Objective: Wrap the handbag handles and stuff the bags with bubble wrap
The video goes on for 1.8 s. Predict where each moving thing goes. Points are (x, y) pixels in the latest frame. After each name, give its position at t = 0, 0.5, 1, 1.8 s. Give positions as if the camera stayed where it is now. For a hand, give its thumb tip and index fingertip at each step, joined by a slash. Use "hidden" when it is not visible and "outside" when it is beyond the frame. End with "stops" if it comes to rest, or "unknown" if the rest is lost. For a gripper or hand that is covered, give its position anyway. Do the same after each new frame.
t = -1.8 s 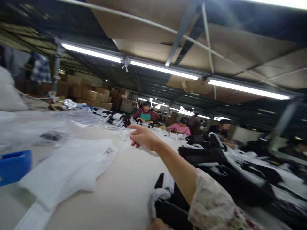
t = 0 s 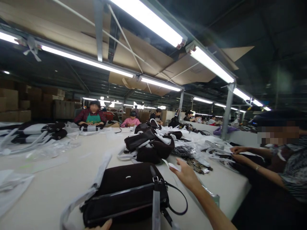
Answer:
black handbag with white-wrapped handles: hidden (133, 194) (144, 202) (163, 187)
narrow white tie strip: (173, 166) (160, 169) (141, 173) (139, 166)

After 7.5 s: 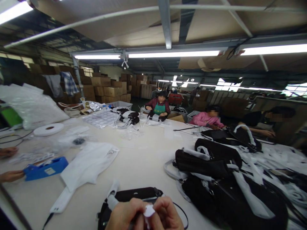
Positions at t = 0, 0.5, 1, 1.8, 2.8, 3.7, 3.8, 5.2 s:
black handbag with white-wrapped handles: hidden hidden (131, 200) (141, 212) (141, 201) (147, 194) (147, 198) (154, 192)
narrow white tie strip: hidden hidden (148, 212) (143, 173) (155, 162) (136, 158) (116, 221) (116, 221)

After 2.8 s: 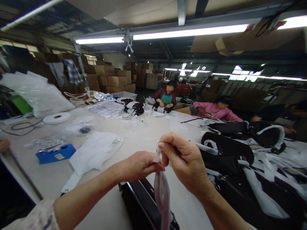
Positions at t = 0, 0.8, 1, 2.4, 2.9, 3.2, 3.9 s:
black handbag with white-wrapped handles: (144, 206) (151, 187) (150, 189) (157, 185) (157, 186) (156, 186) (154, 186)
narrow white tie strip: (159, 155) (139, 149) (120, 207) (120, 207) (120, 207) (120, 207) hidden
left hand: (167, 164)/(152, 175) (149, 144)/(150, 149) (143, 150)/(148, 137) (168, 220)/(185, 211) (173, 226)/(186, 218) outside/(186, 220) (177, 228)/outside
right hand: (160, 143)/(160, 150) (163, 224)/(166, 216) (170, 216)/(174, 216) outside outside outside outside

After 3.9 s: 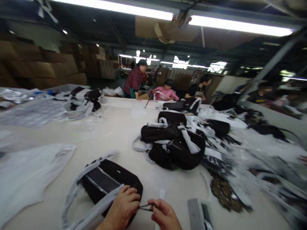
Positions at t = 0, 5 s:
black handbag with white-wrapped handles: (111, 185) (94, 184)
left hand: (137, 209)/(140, 211) (111, 214)/(114, 214)
right hand: (151, 212)/(150, 212) (142, 176)/(145, 179)

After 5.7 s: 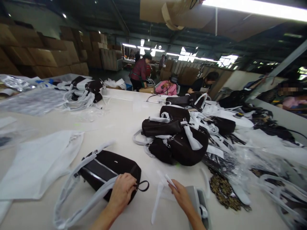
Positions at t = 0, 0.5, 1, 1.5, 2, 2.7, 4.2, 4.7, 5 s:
black handbag with white-wrapped handles: (110, 174) (108, 175) (105, 177) (103, 179) (105, 181) (104, 180) (105, 177) stops
small white wrapping sleeve: (171, 182) (151, 194) (144, 190) (144, 191) (149, 197) (154, 199) (146, 198) (145, 194) (139, 196)
left hand: (134, 186)/(136, 187) (132, 187)/(134, 190) (130, 189)/(133, 191) (130, 194)/(134, 196) (135, 192)/(137, 199) (137, 197)/(141, 201) (123, 193)/(133, 184) (131, 195)/(135, 191) (131, 197)/(135, 191)
right hand: (169, 184)/(166, 185) (154, 195)/(155, 201) (138, 195)/(140, 180) (138, 189)/(138, 192) (149, 197)/(146, 201) (156, 201)/(156, 204) (143, 198)/(144, 199) (145, 194)/(144, 195) (143, 199)/(138, 191)

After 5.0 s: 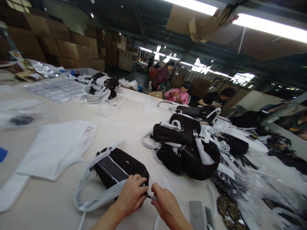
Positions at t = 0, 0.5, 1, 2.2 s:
black handbag with white-wrapped handles: (122, 171) (120, 172) (119, 175) (109, 190)
small white wrapping sleeve: (153, 198) (152, 205) (151, 212) outside
left hand: (145, 197)/(149, 192) (144, 194)/(148, 193) (139, 202)/(143, 206) (73, 229)/(79, 227)
right hand: (156, 202)/(151, 193) (149, 194)/(146, 173) (147, 191)/(132, 176) outside/(72, 226)

